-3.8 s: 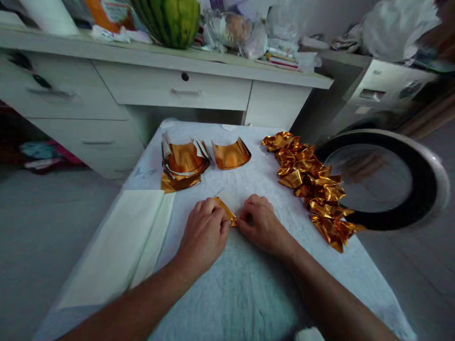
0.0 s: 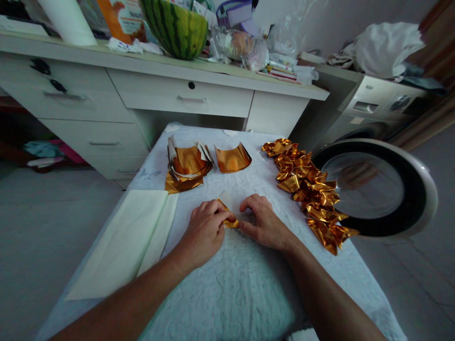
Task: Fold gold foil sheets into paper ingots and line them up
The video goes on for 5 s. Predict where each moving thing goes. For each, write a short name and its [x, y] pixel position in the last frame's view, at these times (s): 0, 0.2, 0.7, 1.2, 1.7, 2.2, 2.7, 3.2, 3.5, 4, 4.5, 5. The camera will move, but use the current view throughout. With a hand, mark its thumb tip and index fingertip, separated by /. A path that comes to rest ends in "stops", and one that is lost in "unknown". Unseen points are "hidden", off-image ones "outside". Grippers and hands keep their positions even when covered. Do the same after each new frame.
left hand: [220, 225]/[236, 221] [221, 230]/[235, 222] [221, 229]/[235, 221] [219, 218]/[225, 217] [229, 223]/[231, 228] [224, 231]/[230, 234] [226, 235]/[231, 240] [225, 233]/[228, 240] [231, 238]/[230, 243] [233, 239]/[232, 242] [227, 236]/[228, 241] [224, 231]/[224, 237]
right hand: [241, 224]/[241, 214] [237, 228]/[238, 222] [235, 225]/[233, 224] [240, 219]/[239, 225] [240, 217]/[234, 222] [246, 216]/[240, 217] [244, 223]/[236, 223] [241, 226]/[235, 230] [240, 221]/[237, 229] [238, 233]/[235, 236] [235, 232]/[234, 233] [236, 226]/[237, 232]

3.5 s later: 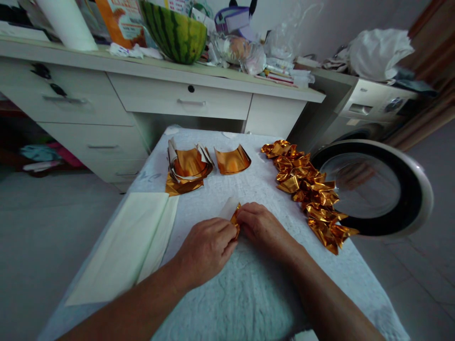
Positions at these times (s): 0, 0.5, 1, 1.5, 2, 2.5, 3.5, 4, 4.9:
left hand: [232, 239]/[231, 244] [234, 240]/[233, 243] [228, 237]/[229, 242] [225, 232]/[226, 239] [222, 230]/[222, 238] [222, 230]/[222, 237] [221, 231]/[229, 226] stops
right hand: [241, 222]/[238, 230] [239, 234]/[236, 237] [236, 233]/[235, 235] [237, 227]/[238, 233] [237, 226]/[238, 232] [236, 227]/[237, 231] [236, 226]/[236, 227] [227, 232]/[234, 228] [244, 228]/[235, 224]

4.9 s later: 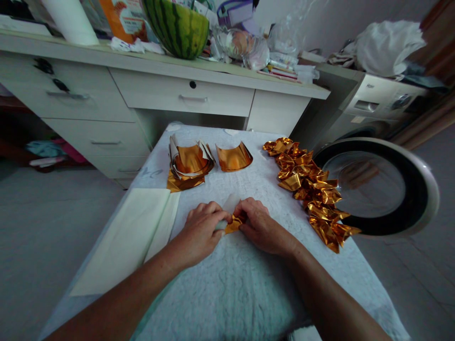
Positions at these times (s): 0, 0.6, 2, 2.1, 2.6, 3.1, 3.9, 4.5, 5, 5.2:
folded gold foil sheet with white backing: [232, 220] [233, 219] [236, 215] [237, 212] [235, 207] [228, 202] [230, 203] [230, 208] [230, 222] [227, 221]
left hand: [220, 229]/[232, 222] [228, 234]/[232, 224] [224, 229]/[229, 234] [221, 224]/[230, 227] [216, 212]/[223, 207] [227, 211]/[221, 189] [225, 212]/[228, 196] [225, 210]/[227, 196] [223, 215]/[236, 207] [220, 212]/[231, 207]
right hand: [244, 225]/[236, 220] [246, 224]/[237, 219] [241, 207]/[242, 202] [242, 206]/[243, 198] [243, 207]/[246, 188] [238, 209]/[247, 205] [239, 204]/[240, 199] [243, 205]/[244, 194] [245, 205]/[241, 206] [245, 209]/[242, 211]

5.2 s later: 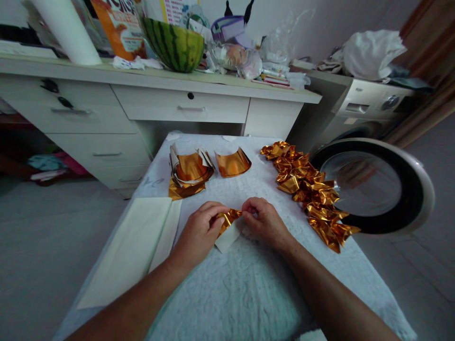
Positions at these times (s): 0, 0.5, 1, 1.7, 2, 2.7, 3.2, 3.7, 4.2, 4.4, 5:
left hand: [221, 218]/[232, 212] [222, 217]/[233, 213] [220, 218]/[231, 213] [223, 222]/[235, 222] [225, 223]/[237, 220] [222, 227]/[234, 229] [218, 228]/[232, 220] [214, 232]/[217, 236] [214, 234]/[215, 239] [210, 234]/[216, 239] [209, 238]/[214, 239]
right hand: [246, 213]/[243, 216] [245, 214]/[241, 215] [246, 215]/[242, 216] [234, 236]/[232, 237] [254, 216]/[247, 212] [230, 244]/[232, 243] [224, 248]/[227, 248] [217, 255]/[221, 251] [224, 241]/[222, 243] [223, 239]/[223, 242] [225, 235]/[224, 239]

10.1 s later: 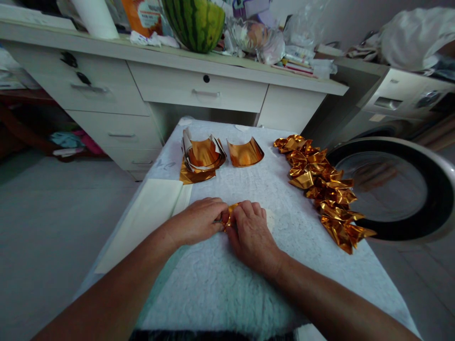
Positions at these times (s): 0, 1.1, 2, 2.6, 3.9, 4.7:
folded gold foil sheet with white backing: [230, 215] [234, 215] [234, 215] [238, 211] [236, 209] [240, 205]
left hand: [220, 224]/[221, 225] [220, 226]/[224, 225] [225, 226]/[221, 212] [225, 223]/[226, 222] [226, 199]/[235, 201] [232, 209]/[238, 202]
right hand: [231, 225]/[230, 224] [250, 224]/[245, 219] [247, 212]/[244, 205] [248, 210]/[248, 212] [248, 215]/[242, 211] [248, 212]/[242, 214]

